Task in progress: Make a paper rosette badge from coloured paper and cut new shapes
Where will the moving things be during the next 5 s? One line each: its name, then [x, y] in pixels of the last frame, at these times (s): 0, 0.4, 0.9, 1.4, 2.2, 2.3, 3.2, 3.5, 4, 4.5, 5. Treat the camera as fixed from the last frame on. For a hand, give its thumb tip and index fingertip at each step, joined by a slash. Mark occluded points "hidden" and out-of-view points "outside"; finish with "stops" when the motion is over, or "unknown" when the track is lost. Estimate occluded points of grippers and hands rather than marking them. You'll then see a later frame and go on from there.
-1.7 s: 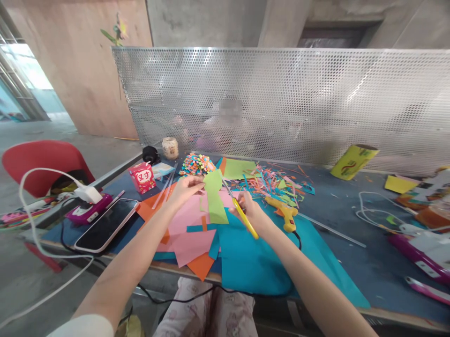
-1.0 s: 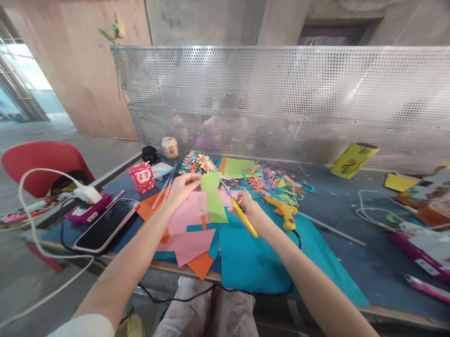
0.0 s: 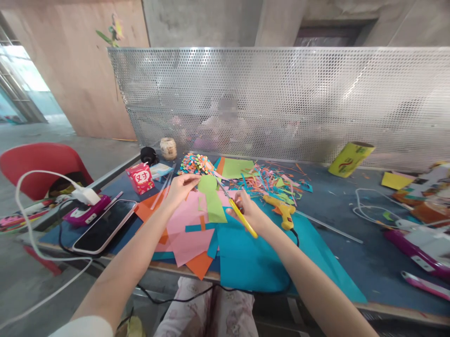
yellow-handled scissors: [234, 205] [233, 204] [231, 202] [239, 197] [240, 199] [241, 199] [237, 207] stops
green paper circle: [207, 184] [206, 185] [207, 187] [216, 177] [226, 197] [226, 196] [213, 182] [214, 185] [214, 186] [213, 184] [211, 181]
left hand: [202, 179]/[202, 178] [201, 179]/[201, 178] [203, 182]/[204, 179] [214, 185]/[210, 183] [224, 205]/[222, 208] [221, 203]/[220, 205] [216, 188]/[214, 187] [220, 194]/[219, 187] [221, 195]/[220, 186] [217, 191]/[216, 187] [213, 187]/[209, 187]
right hand: [225, 209]/[237, 203] [225, 210]/[236, 203] [223, 207]/[235, 202] [229, 197]/[241, 198] [228, 204]/[244, 194] [229, 204]/[244, 194] [224, 208]/[235, 199] stops

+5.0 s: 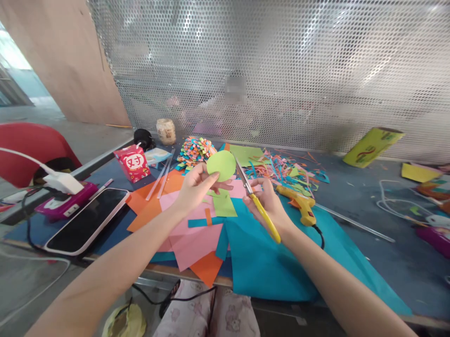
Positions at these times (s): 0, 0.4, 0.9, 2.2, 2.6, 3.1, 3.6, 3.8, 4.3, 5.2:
left hand: [224, 174]/[217, 174] [226, 175]/[220, 172] [218, 168]/[212, 171] [214, 166]/[211, 165] [210, 165]/[209, 162] [212, 166]/[210, 164] [212, 166]/[209, 165] [209, 163]/[207, 162] stops

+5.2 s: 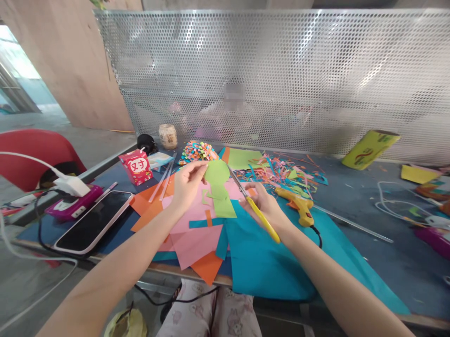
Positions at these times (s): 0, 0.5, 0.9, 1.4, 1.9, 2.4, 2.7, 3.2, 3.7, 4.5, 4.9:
green paper circle: [217, 173] [216, 175] [214, 175] [214, 177] [217, 174] [214, 171] [213, 169] [213, 170] [206, 165] [205, 165] [218, 178]
left hand: [207, 166]/[209, 164] [207, 166]/[207, 167] [206, 166]/[206, 165] [207, 166]/[209, 168] [223, 180]/[217, 172] [220, 177]/[215, 172] [218, 175]/[213, 171] [219, 175]/[214, 172] [214, 171]/[208, 168] [212, 169]/[206, 168] [228, 183]/[221, 179]

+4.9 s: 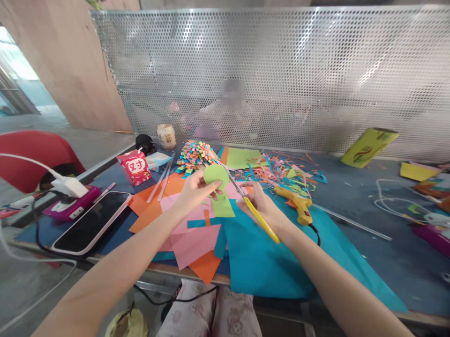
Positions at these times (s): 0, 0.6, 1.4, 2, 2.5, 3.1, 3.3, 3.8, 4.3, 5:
left hand: [225, 182]/[219, 179] [227, 183]/[218, 178] [226, 183]/[220, 178] [222, 179]/[218, 174] [218, 175]/[215, 172] [220, 177]/[217, 176] [218, 175]/[214, 175] [218, 175]/[210, 176] [211, 169]/[206, 170] [210, 168]/[205, 169]

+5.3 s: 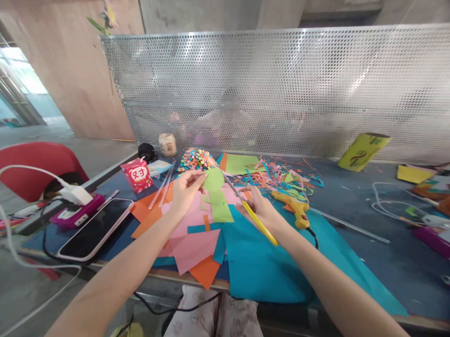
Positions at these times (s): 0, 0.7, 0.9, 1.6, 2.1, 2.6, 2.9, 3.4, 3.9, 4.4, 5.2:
left hand: [208, 175]/[205, 175] [206, 174]/[205, 175] [208, 176]/[207, 176] [207, 175]/[206, 176] [211, 177]/[209, 174] [220, 187]/[215, 185] [216, 181]/[212, 180] [216, 181]/[210, 182] [213, 179]/[207, 179] [209, 177]/[204, 176] [212, 179]/[209, 181]

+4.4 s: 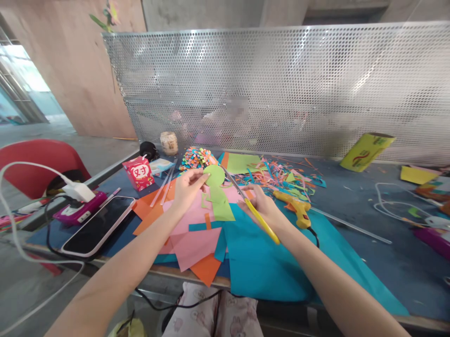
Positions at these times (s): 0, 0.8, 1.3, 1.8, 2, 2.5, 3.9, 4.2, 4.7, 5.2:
green paper circle: [214, 176] [218, 182] [219, 182] [218, 182] [217, 180] [218, 182] [217, 184] [215, 184] stops

